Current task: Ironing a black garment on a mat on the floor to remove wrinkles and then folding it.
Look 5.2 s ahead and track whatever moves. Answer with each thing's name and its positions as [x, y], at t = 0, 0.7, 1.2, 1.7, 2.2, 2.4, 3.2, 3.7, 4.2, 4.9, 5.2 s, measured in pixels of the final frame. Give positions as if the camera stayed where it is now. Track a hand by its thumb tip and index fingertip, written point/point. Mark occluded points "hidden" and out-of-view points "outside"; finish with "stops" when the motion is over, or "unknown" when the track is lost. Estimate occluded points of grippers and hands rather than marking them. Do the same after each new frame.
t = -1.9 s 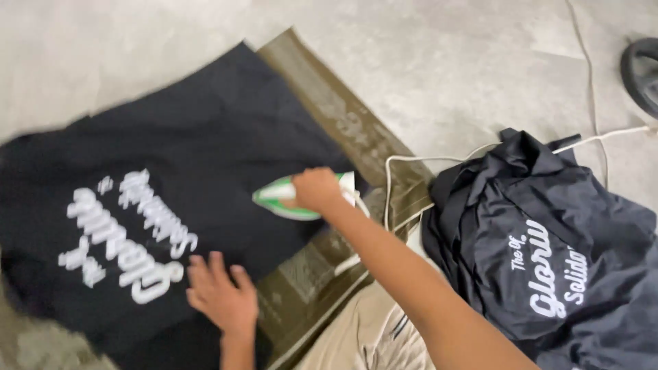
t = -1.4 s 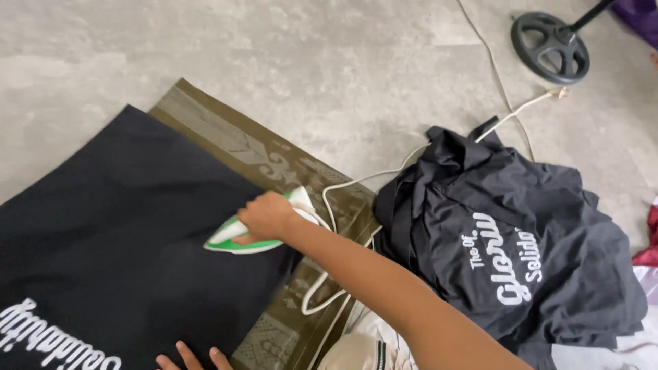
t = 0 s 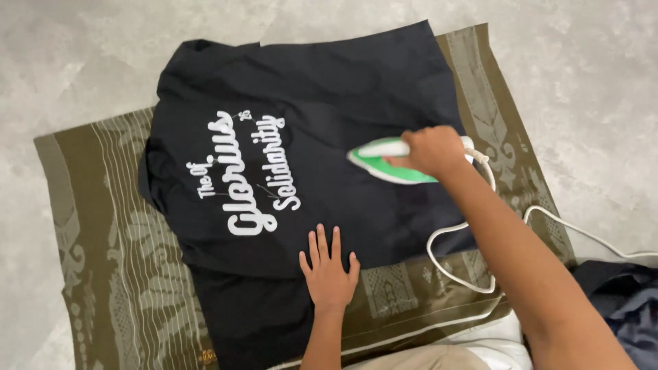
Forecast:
green and white iron: [407, 160] [435, 158] [417, 182] [533, 186] [556, 192] [566, 200] [560, 199] [573, 195] [588, 210] stops
left hand: [353, 254]/[336, 227] [351, 253]/[337, 228] [353, 255]/[338, 228] [352, 253]/[336, 227] [350, 254]/[336, 227] [349, 252]/[336, 226] [351, 256]/[336, 230] [350, 255]/[336, 229] [354, 252]/[338, 224] [196, 244]/[184, 248] [175, 251]/[179, 248]
right hand: [388, 156]/[417, 146] [413, 139]/[443, 136] [399, 190]/[419, 174] [531, 183]/[550, 203] [563, 203]/[551, 212] [574, 214]/[556, 219] [571, 209]/[571, 203] [578, 208]/[574, 203] [562, 228]/[607, 232] [417, 222]/[426, 232] [424, 216]/[422, 224]

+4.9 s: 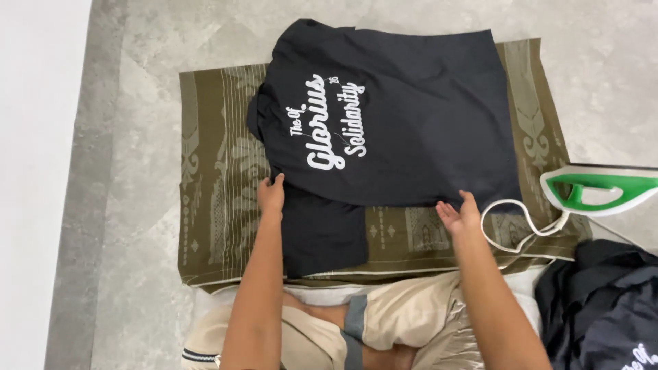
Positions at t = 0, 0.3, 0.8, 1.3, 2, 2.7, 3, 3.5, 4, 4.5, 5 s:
green and white iron: [601, 190] [601, 190] [601, 190] [601, 190] [601, 190] [601, 190] [601, 190] [601, 190] [610, 186] [606, 153] [501, 165]
black shirt with white lettering: [378, 128] [378, 130] [380, 129] [378, 192] [379, 203] [383, 193] [383, 202] [373, 202] stops
left hand: [281, 173]/[267, 178] [275, 167]/[271, 171] [243, 143]/[238, 146] [242, 240]/[238, 234] [249, 269]/[247, 265] [262, 265]/[251, 253] [298, 258]/[293, 241] [365, 256]/[355, 241] [455, 246]/[457, 222] [452, 247]/[457, 222] [444, 256]/[447, 233]
right hand: [459, 190]/[463, 206] [464, 190]/[460, 199] [540, 179]/[529, 183] [541, 252]/[539, 255] [534, 284]/[527, 279] [514, 283]/[513, 283] [525, 284]/[544, 285] [551, 261]/[572, 257] [586, 203]/[619, 207] [596, 177]/[604, 155] [518, 158]/[502, 155]

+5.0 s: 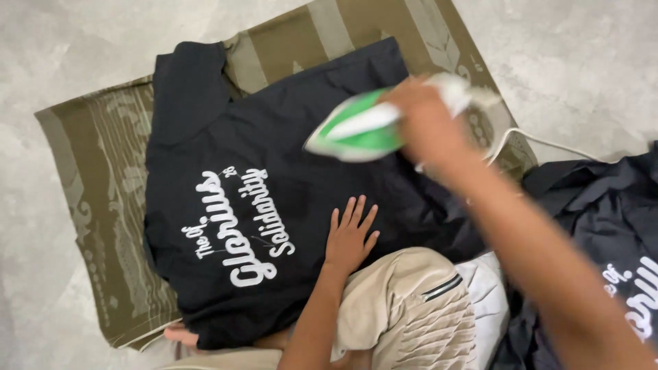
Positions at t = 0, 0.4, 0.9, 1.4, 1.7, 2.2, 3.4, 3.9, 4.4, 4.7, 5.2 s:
green and white iron: [382, 121] [377, 142] [371, 163] [401, 148] [393, 160] [383, 134] [376, 88] [370, 94] [365, 99] [353, 117] [324, 147]
left hand: [377, 232]/[376, 207] [384, 228]/[384, 205] [349, 234]/[351, 225] [298, 241]/[280, 220] [300, 242]/[285, 221] [297, 240]/[281, 218] stops

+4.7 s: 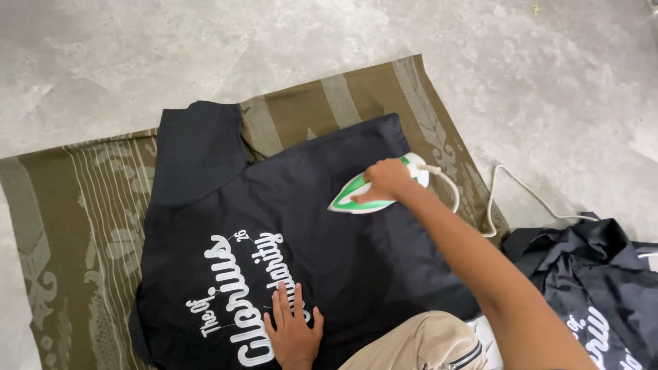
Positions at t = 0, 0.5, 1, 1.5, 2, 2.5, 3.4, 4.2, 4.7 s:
green and white iron: [379, 187] [355, 214] [342, 208] [334, 204] [329, 199] [340, 200] [347, 167] [357, 162] [375, 213]
right hand: [351, 199]/[379, 189] [328, 238]/[356, 221] [308, 210]/[337, 204] [300, 198]/[330, 198] [296, 189]/[327, 192] [306, 191]/[334, 195] [313, 157]/[342, 157] [322, 158]/[349, 151] [343, 228]/[371, 214]

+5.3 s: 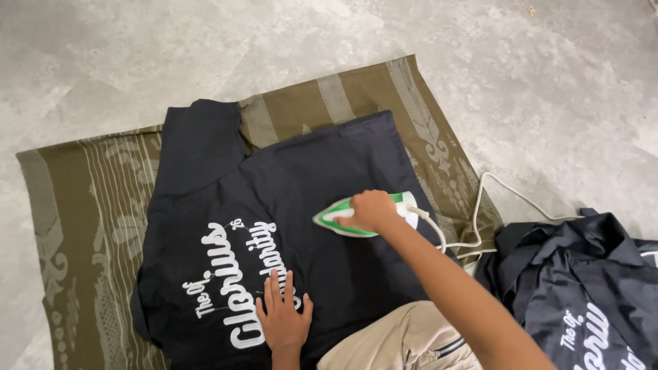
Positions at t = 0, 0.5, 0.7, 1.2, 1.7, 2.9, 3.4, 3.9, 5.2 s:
green and white iron: [366, 214] [369, 213] [365, 211] [365, 209] [373, 226] [379, 227] [390, 234] [386, 234] [413, 238]
right hand: [334, 219]/[364, 218] [335, 205]/[365, 204] [333, 211]/[363, 211] [331, 203]/[361, 207] [344, 235]/[365, 222] [352, 243]/[372, 228] [366, 254]/[386, 234] [361, 250]/[383, 235] [383, 246]/[404, 230]

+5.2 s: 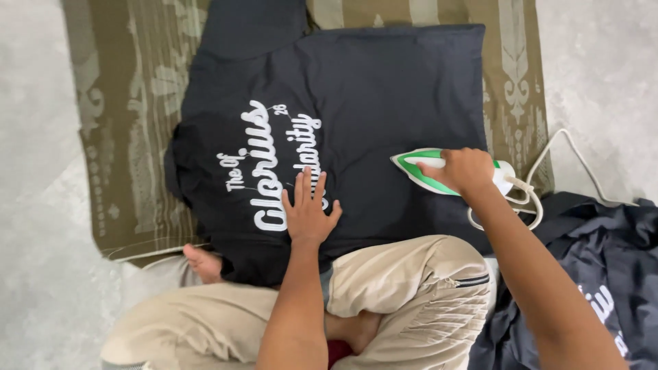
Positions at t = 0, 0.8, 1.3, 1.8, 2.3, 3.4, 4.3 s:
green and white iron: [452, 172] [347, 176] [291, 171] [251, 180] [243, 183] [208, 164] [243, 146]
left hand: [336, 200]/[324, 172] [279, 240]/[252, 213] [284, 255]/[276, 226] [281, 257]/[277, 227] [283, 248]/[275, 229] [286, 246]/[276, 227] [279, 250]/[273, 234]
right hand: [419, 170]/[444, 162] [311, 176]/[341, 162] [265, 189]/[287, 169] [220, 196]/[245, 175] [205, 191]/[236, 172] [169, 170]/[202, 151] [216, 156]/[241, 132]

